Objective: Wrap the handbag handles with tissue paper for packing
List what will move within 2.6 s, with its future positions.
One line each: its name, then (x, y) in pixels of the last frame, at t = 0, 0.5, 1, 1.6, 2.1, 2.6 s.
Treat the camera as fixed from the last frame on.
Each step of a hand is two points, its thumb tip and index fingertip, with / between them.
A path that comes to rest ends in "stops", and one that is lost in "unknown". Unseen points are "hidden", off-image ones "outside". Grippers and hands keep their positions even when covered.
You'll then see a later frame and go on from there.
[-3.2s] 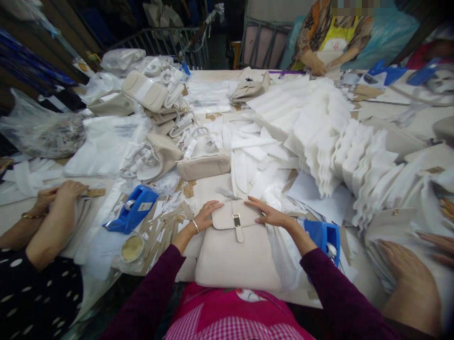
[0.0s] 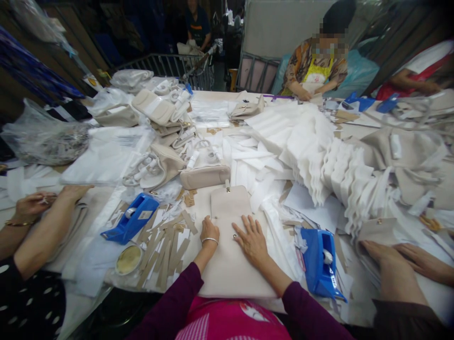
left hand: (212, 228)/(211, 217) (232, 234)/(233, 223) (231, 224)/(224, 218) (231, 233)/(238, 221) (241, 240)/(242, 224) (240, 238)/(243, 223)
right hand: (237, 239)/(233, 224) (236, 238)/(234, 224) (236, 237)/(234, 224) (236, 236)/(236, 222) (261, 245)/(250, 234) (425, 282)/(376, 261)

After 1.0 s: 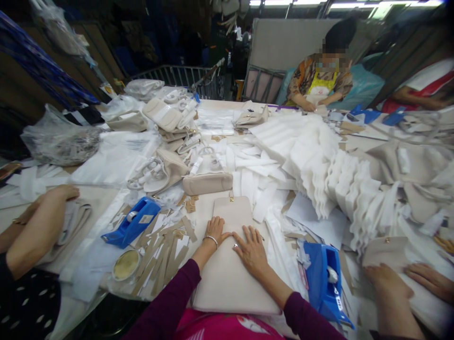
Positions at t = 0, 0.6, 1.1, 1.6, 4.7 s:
left hand: (231, 233)/(224, 226) (231, 243)/(238, 230) (241, 251)/(243, 234) (240, 248)/(243, 233) unknown
right hand: (236, 247)/(234, 233) (236, 246)/(236, 231) (261, 258)/(250, 245) (439, 313)/(384, 284) (238, 252)/(234, 251)

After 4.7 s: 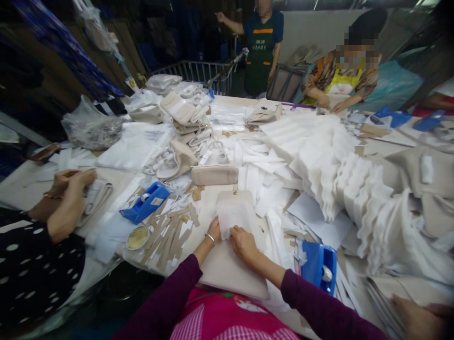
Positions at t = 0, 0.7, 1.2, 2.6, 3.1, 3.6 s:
beige flap handbag with gold clasp: hidden (231, 253) (229, 255) hidden hidden (231, 221)
white tissue paper sheet: (233, 217) (230, 226) (230, 230) hidden hidden (231, 220)
right hand: (235, 238)/(232, 237) (233, 227)/(227, 216) (227, 229)/(225, 217) unknown

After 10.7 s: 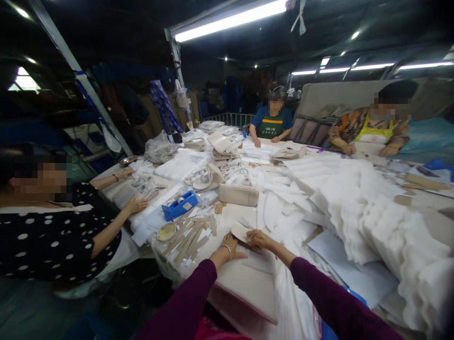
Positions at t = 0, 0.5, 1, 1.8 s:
beige flap handbag with gold clasp: (245, 276) (247, 276) (247, 274) (247, 266)

